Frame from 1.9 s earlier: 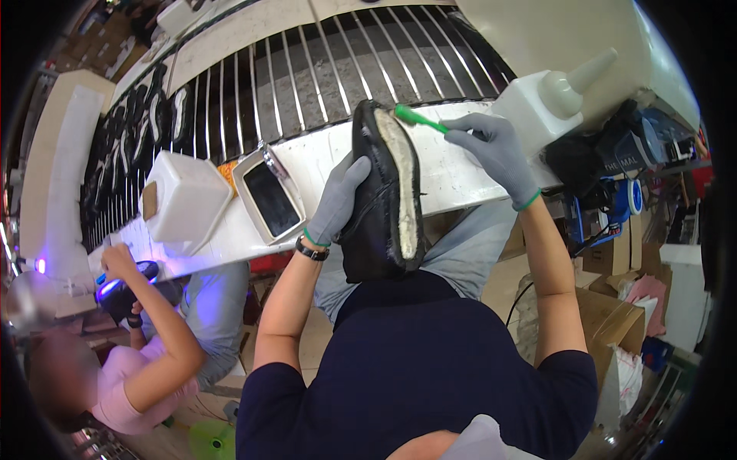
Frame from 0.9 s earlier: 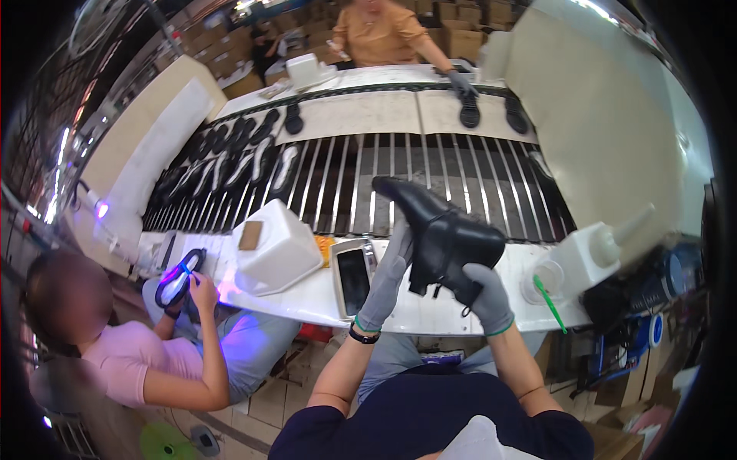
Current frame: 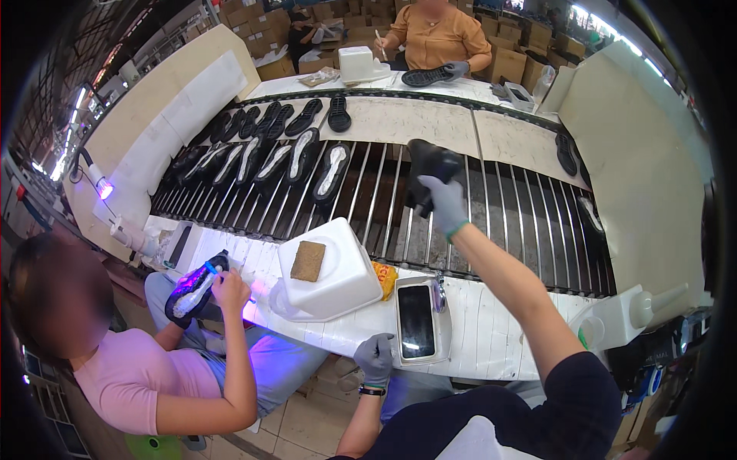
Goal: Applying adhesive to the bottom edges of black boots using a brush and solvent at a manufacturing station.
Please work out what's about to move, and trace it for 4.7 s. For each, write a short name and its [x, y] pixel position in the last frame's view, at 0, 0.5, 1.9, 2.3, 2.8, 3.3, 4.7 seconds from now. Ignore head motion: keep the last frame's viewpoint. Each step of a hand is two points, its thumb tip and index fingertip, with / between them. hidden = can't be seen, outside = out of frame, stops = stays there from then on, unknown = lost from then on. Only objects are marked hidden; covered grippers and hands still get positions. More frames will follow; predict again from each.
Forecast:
black ankle boot: [433, 172] [398, 181] stops
black ankle boot: [590, 216] [590, 216] [471, 166] [433, 185] stops
left hand: [380, 335]/[389, 338] [374, 337]/[382, 336] [364, 337]/[372, 335] [366, 338]/[374, 338] [357, 339]/[364, 346] [358, 337]/[361, 344] [494, 363]/[486, 339]
right hand: [419, 178]/[421, 176] [506, 206]/[505, 205] [477, 156]/[481, 153] [419, 186]/[438, 179] [612, 205]/[616, 217] [593, 246]/[603, 229] [580, 355]/[587, 352]

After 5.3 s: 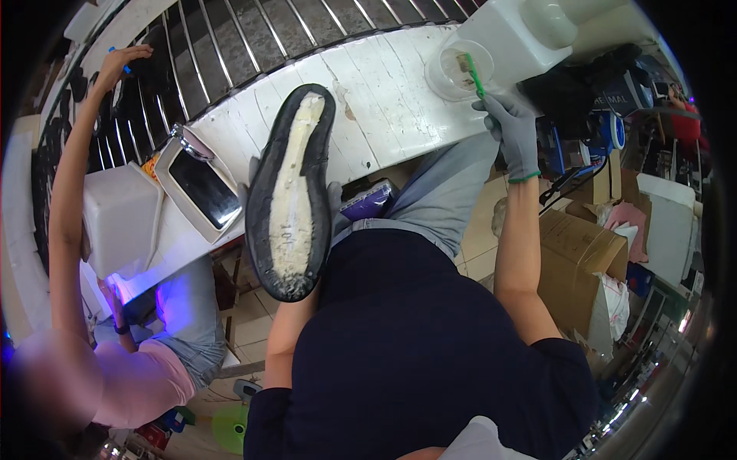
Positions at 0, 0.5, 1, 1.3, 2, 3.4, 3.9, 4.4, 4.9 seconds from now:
green toothbrush: [476, 78] [387, 164] [370, 128] [366, 81] [374, 212] [405, 114] [358, 240] [471, 80] [474, 81]
black ankle boot: [291, 193] [336, 177] [341, 179] [341, 175] [333, 178] [319, 164] [334, 173] [276, 124] [294, 166]
left hand: [324, 191]/[294, 168] [346, 169]/[305, 150] [349, 175]/[320, 172] [347, 171]/[324, 170] [342, 162]/[311, 149] [339, 215]/[328, 127] [339, 221]/[331, 135] [274, 153]/[267, 124] [235, 142]/[286, 120]
right hand: [486, 100]/[479, 99] [416, 176]/[403, 155] [395, 145]/[388, 134] [390, 99]/[389, 93] [399, 212]/[385, 194] [429, 148]/[423, 131] [419, 225]/[408, 211] [486, 99]/[490, 95] [484, 91]/[464, 88]

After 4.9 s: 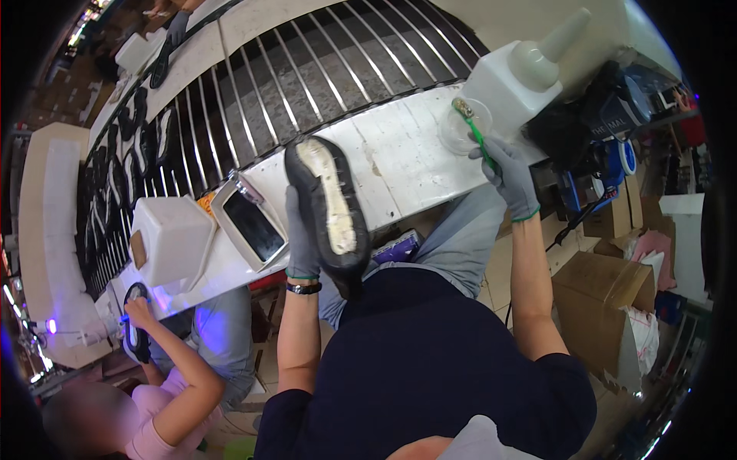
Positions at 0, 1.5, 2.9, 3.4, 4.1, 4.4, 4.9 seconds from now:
green toothbrush: [477, 135] [372, 137] [415, 249] [407, 239] [412, 231] [399, 137] [395, 187]
black ankle boot: [330, 213] [362, 212] [366, 218] [395, 248] [398, 245] [382, 209] [359, 197]
left hand: [284, 189]/[325, 174] [353, 204]/[352, 172] [336, 169]/[367, 179] [392, 197]/[415, 194] [403, 211]/[423, 197] [354, 166]/[382, 171] [320, 161]/[337, 155]
right hand: [485, 142]/[470, 142] [413, 139]/[394, 122] [444, 232]/[422, 224] [433, 220]/[409, 209] [435, 212]/[411, 203] [431, 141]/[422, 132] [432, 185]/[415, 174]

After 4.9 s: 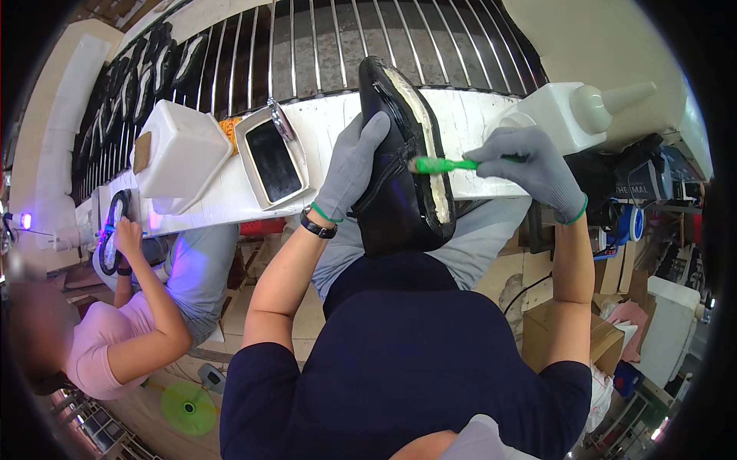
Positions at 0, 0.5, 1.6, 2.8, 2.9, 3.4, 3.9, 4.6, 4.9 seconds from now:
green toothbrush: [447, 164] [456, 217] [489, 190] [410, 196] [391, 234] [488, 184] [483, 192] [458, 183] [461, 186]
black ankle boot: [403, 163] [406, 181] [416, 222] [389, 180] [388, 177] [385, 173] [400, 191] [406, 193] [407, 195]
left hand: [381, 113]/[393, 116] [393, 124]/[410, 143] [431, 214]/[453, 189] [401, 192]/[386, 171] [401, 188]/[389, 162] [346, 117]/[379, 125] [378, 135]/[412, 140] [384, 132]/[413, 146] [390, 134]/[415, 149]
right hand: [483, 174]/[470, 158] [491, 214]/[476, 192] [507, 171]/[491, 163] [435, 207]/[431, 196] [426, 233]/[423, 221] [512, 191]/[502, 171] [516, 193]/[508, 172] [496, 179]/[487, 163] [497, 176]/[490, 164]

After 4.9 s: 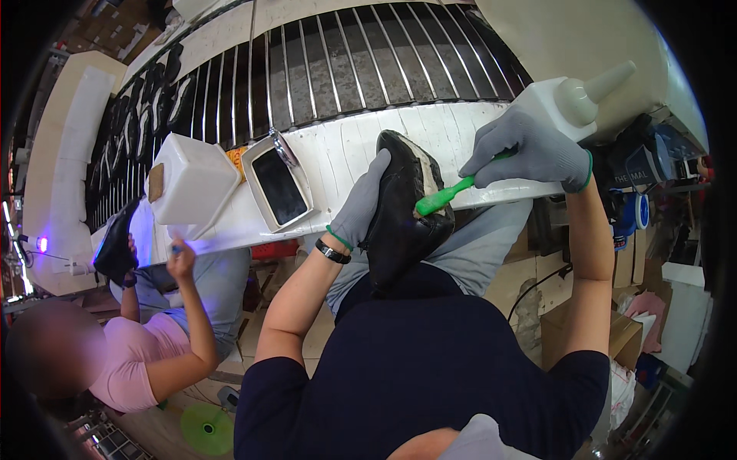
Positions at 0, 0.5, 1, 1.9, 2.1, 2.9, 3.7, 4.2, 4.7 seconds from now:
green toothbrush: [447, 194] [443, 193] [504, 160] [504, 159] [501, 171] stops
black ankle boot: [405, 209] [405, 213] [354, 182] [331, 190] [322, 189] [422, 173] [293, 73] [211, 78] [211, 78]
left hand: [384, 153]/[410, 164] [394, 160]/[421, 167] [323, 162]/[348, 151] [277, 185]/[315, 161] [280, 186]/[300, 156] [286, 170]/[248, 156] [304, 167]/[263, 149] [282, 174]/[250, 159] [251, 191]/[237, 175]
right hand: [481, 182]/[474, 171] [482, 181]/[468, 168] [510, 177]/[512, 179] [501, 182]/[509, 171] [396, 240]/[394, 187] [439, 206]/[437, 179] [304, 74]/[302, 66] [201, 118]/[210, 107] [464, 40]/[473, 10]

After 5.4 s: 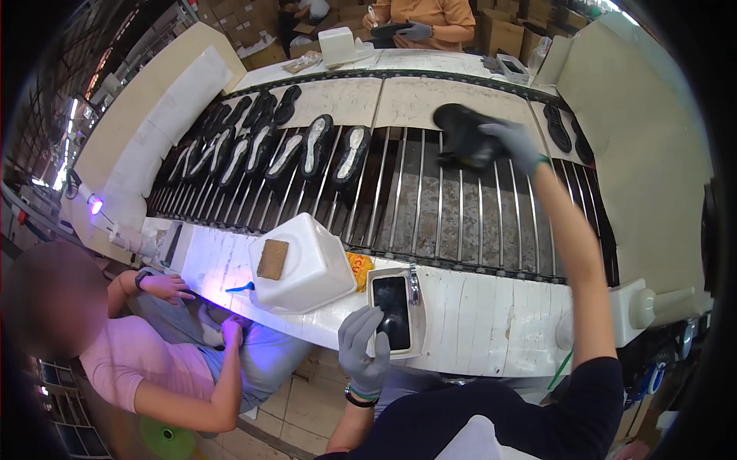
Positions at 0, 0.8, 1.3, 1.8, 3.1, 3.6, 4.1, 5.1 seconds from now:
green toothbrush: [561, 368] [561, 368] [561, 368] [561, 368] [561, 368] [560, 354] [585, 345] [584, 346]
black ankle boot: [470, 137] [400, 165] [239, 297] [239, 297] [239, 297] [239, 297] [239, 297] hidden
black ankle boot: hidden hidden hidden [602, 218] [410, 355] [447, 362] [442, 357] [442, 366]
left hand: [383, 332]/[380, 315] [376, 322]/[374, 306] [353, 286]/[354, 270] [382, 160]/[387, 164] [439, 361]/[417, 344] [427, 358]/[446, 345] [463, 366]/[453, 347] [457, 374]/[456, 355]
right hand: [485, 127]/[482, 128] [378, 176]/[397, 168] [410, 158]/[426, 151] [608, 218]/[625, 209] [605, 342]/[612, 337] [560, 354]/[562, 349] [583, 355]/[581, 347] [586, 348]/[580, 349]

